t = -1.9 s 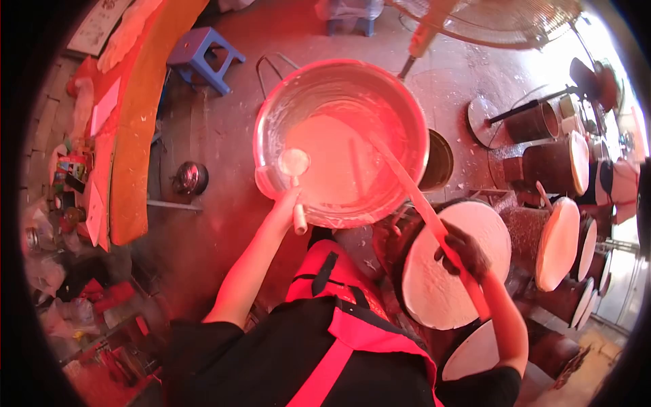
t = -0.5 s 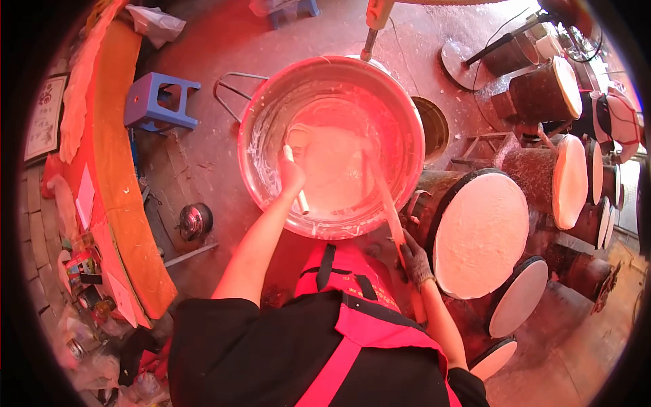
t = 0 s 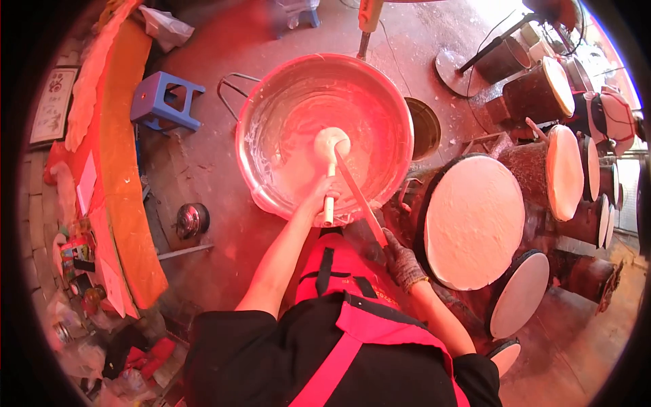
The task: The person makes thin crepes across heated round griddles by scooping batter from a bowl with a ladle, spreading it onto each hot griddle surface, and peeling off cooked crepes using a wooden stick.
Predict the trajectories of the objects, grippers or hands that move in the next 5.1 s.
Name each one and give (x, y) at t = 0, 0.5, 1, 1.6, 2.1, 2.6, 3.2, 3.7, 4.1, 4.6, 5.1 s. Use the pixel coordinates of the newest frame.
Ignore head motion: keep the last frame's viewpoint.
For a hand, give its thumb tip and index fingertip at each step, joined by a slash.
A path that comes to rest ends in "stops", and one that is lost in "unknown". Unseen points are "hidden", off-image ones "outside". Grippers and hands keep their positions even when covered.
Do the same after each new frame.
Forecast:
ladle with pale handle: (331, 171) (255, 257) (231, 213) (476, 318) (560, 353) (532, 339) (509, 331) (487, 335) (479, 336) (468, 344) (461, 356)
long flat wooden stick: (368, 212) (368, 262) (328, 257) (501, 312) (551, 357) (498, 352) (501, 346) (510, 332) (512, 322) (514, 327) (515, 330)
left hand: (337, 178)/(334, 179) (271, 263)/(272, 251) (237, 208)/(232, 217) (472, 318)/(470, 322) (556, 356)/(557, 351) (531, 343)/(533, 337) (503, 337)/(500, 338) (480, 346)/(476, 346) (476, 345)/(469, 346) (470, 350)/(469, 346) (465, 359)/(466, 352)
right hand: (386, 249)/(385, 230) (398, 302)/(405, 285) (345, 286)/(338, 266) (458, 355)/(475, 350) (524, 375)/(536, 371) (484, 359)/(492, 355) (497, 346)/(500, 343) (512, 334)/(515, 328) (511, 324)/(514, 319) (508, 336)/(513, 328) (510, 341)/(513, 331)

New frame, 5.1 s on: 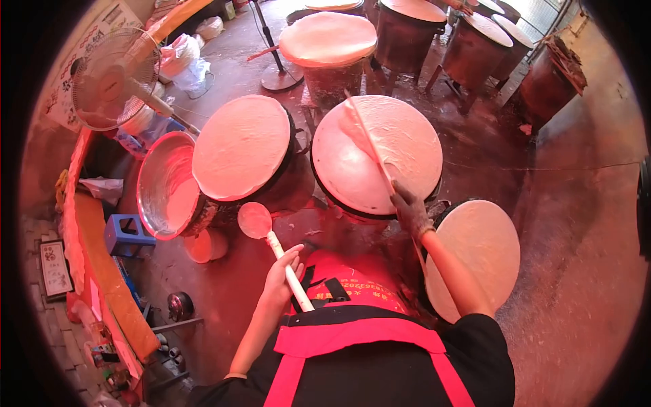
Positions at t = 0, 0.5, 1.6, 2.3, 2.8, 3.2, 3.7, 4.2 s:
ladle with pale handle: (278, 250) (267, 251) (213, 231) (192, 245) (201, 250) (223, 250) (267, 254) (288, 257)
long flat wooden stick: (389, 181) (392, 179) (325, 197) (311, 201) (327, 214) (343, 233) (396, 226) (383, 233)
left hand: (295, 253)/(299, 247) (286, 254)/(289, 247) (219, 249)/(227, 244) (198, 261)/(205, 256) (207, 266)/(214, 261) (231, 266)/(239, 262) (279, 270)/(286, 267) (297, 261)/(297, 263)
right hand: (396, 197)/(397, 186) (417, 192)/(413, 183) (309, 212)/(311, 204) (306, 197)/(308, 196) (324, 216)/(324, 214) (341, 240)/(334, 244) (393, 241)/(394, 231) (381, 242)/(391, 232)

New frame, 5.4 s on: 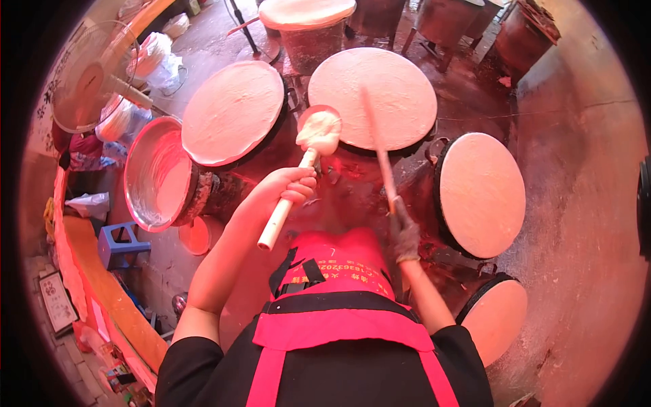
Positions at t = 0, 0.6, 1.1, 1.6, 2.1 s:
ladle with pale handle: (302, 173) (152, 228) (130, 228) (129, 185) (146, 114)
long flat wooden stick: (389, 183) (255, 138) (173, 167) (262, 51) outside
thin round cooked crepe: (233, 113) (233, 113) (233, 113) (249, 21) outside
left hand: (308, 169)/(310, 172) (154, 230)/(159, 229) (131, 226)/(134, 227) (130, 184)/(134, 183) (141, 119)/(149, 112)
right hand: (393, 214)/(400, 198) (263, 161)/(268, 157) (190, 158)/(195, 153) outside outside

